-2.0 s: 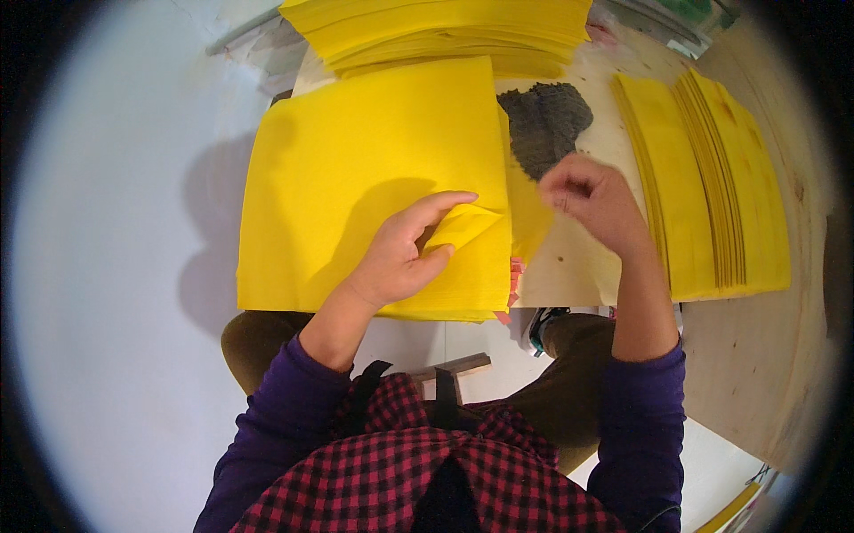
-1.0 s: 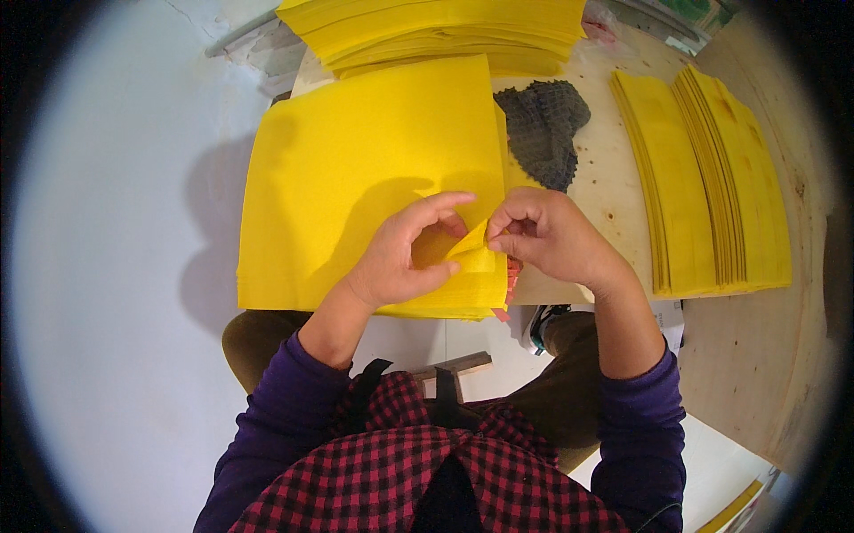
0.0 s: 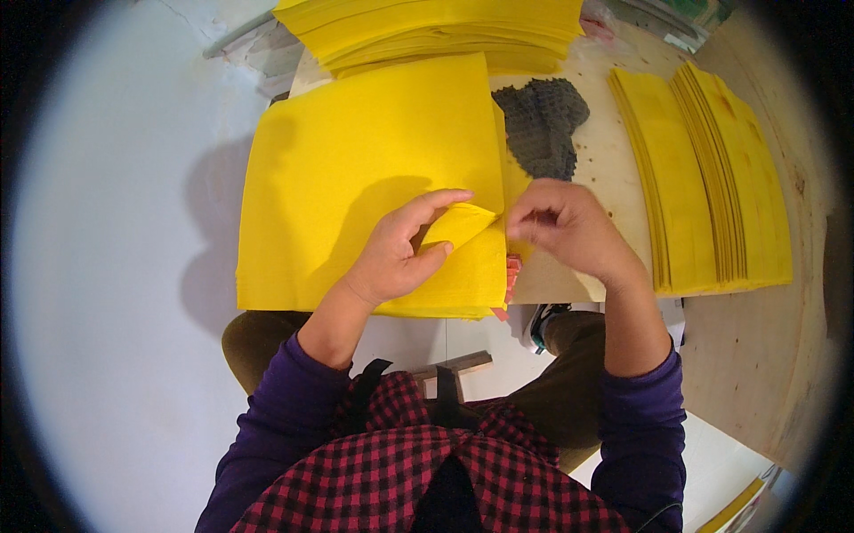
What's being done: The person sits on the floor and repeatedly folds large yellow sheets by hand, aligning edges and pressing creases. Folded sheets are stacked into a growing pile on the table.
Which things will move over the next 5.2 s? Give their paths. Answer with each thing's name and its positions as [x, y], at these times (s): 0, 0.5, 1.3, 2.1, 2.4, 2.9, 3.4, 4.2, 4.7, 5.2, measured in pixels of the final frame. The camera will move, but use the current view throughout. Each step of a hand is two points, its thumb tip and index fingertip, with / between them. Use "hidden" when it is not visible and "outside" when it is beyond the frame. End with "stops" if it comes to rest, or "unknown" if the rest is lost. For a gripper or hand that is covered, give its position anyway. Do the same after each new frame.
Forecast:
left hand: [447, 246]/[464, 196] [444, 245]/[465, 198] [446, 244]/[465, 196] [448, 247]/[466, 197] [446, 249]/[465, 197] [447, 250]/[466, 197] [452, 248]/[468, 201] [455, 262]/[466, 200] [445, 251]/[464, 196] [446, 249]/[464, 197]
right hand: [516, 233]/[517, 221] [550, 162]/[557, 161] [496, 267]/[493, 254] [495, 255]/[497, 252] [493, 246]/[497, 245] [492, 244]/[499, 242] [488, 239]/[495, 236] [486, 234]/[491, 231] [494, 221]/[495, 216] [504, 271]/[500, 257]

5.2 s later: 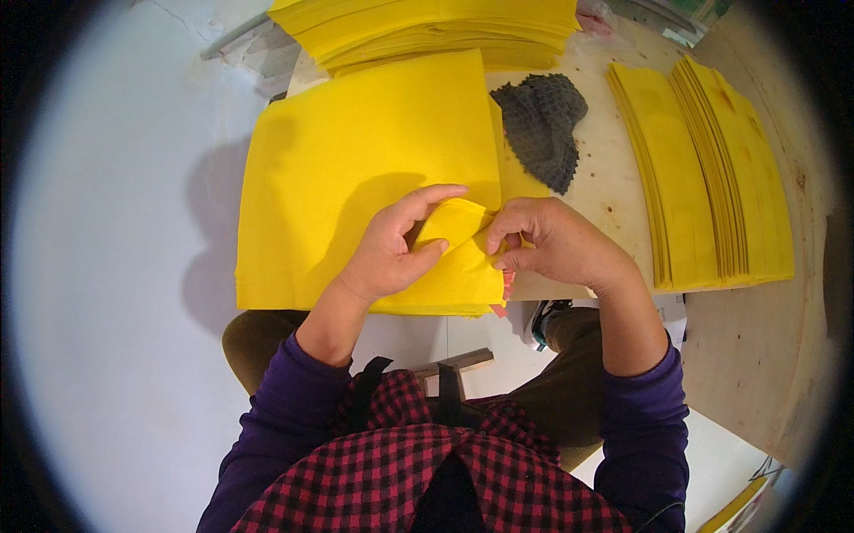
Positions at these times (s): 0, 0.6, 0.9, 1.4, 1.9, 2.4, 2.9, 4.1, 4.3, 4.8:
right hand: [502, 268]/[498, 254] [526, 222]/[526, 211] [552, 168]/[557, 158] [522, 254]/[521, 234] [501, 260]/[498, 251] [497, 282]/[496, 257] [486, 260]/[490, 248] [479, 255]/[486, 239] [488, 249]/[482, 233] [506, 271]/[502, 250]

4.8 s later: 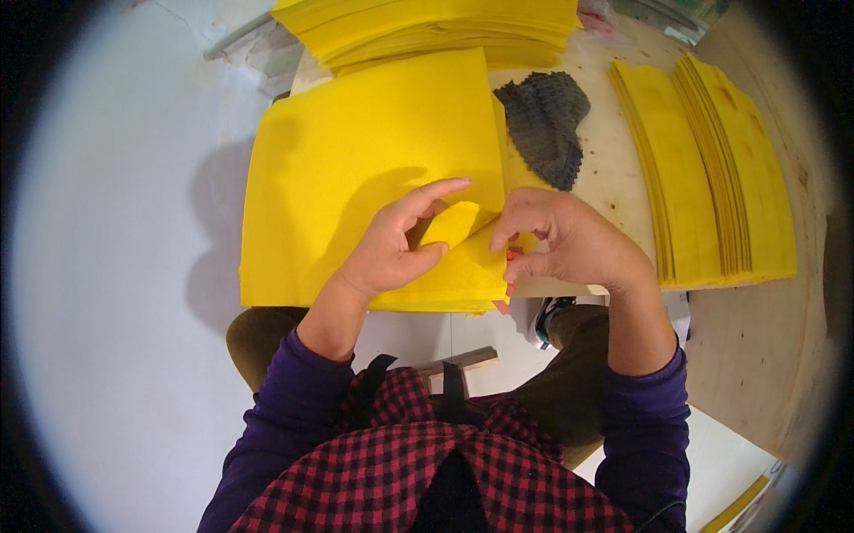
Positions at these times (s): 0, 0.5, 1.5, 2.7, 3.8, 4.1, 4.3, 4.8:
right hand: [509, 268]/[506, 247] [507, 268]/[499, 261] [487, 244]/[490, 241] [507, 240]/[506, 230] [501, 266]/[500, 251] [496, 252]/[500, 243] [494, 247]/[500, 239] [492, 240]/[500, 234]

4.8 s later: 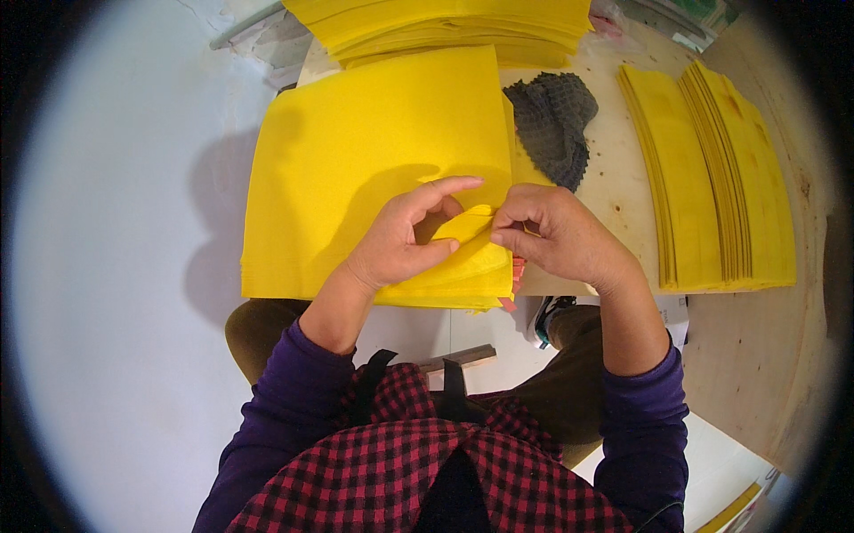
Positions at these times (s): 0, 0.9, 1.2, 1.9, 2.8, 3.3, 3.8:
bunch of large yellow sheets: [380, 171] [376, 168] [362, 172] [343, 163] [346, 143] [343, 141] [353, 150]
left hand: [455, 247]/[477, 185] [455, 246]/[471, 168] [454, 252]/[469, 177] [263, 254]/[249, 223] [250, 192]/[254, 180] [239, 182]/[247, 172] [263, 196]/[261, 180]
right hand: [498, 237]/[506, 232] [503, 236]/[499, 191] [488, 233]/[484, 206] [507, 194]/[509, 184] [525, 161]/[527, 144] [540, 152]/[538, 132] [532, 156]/[533, 142]

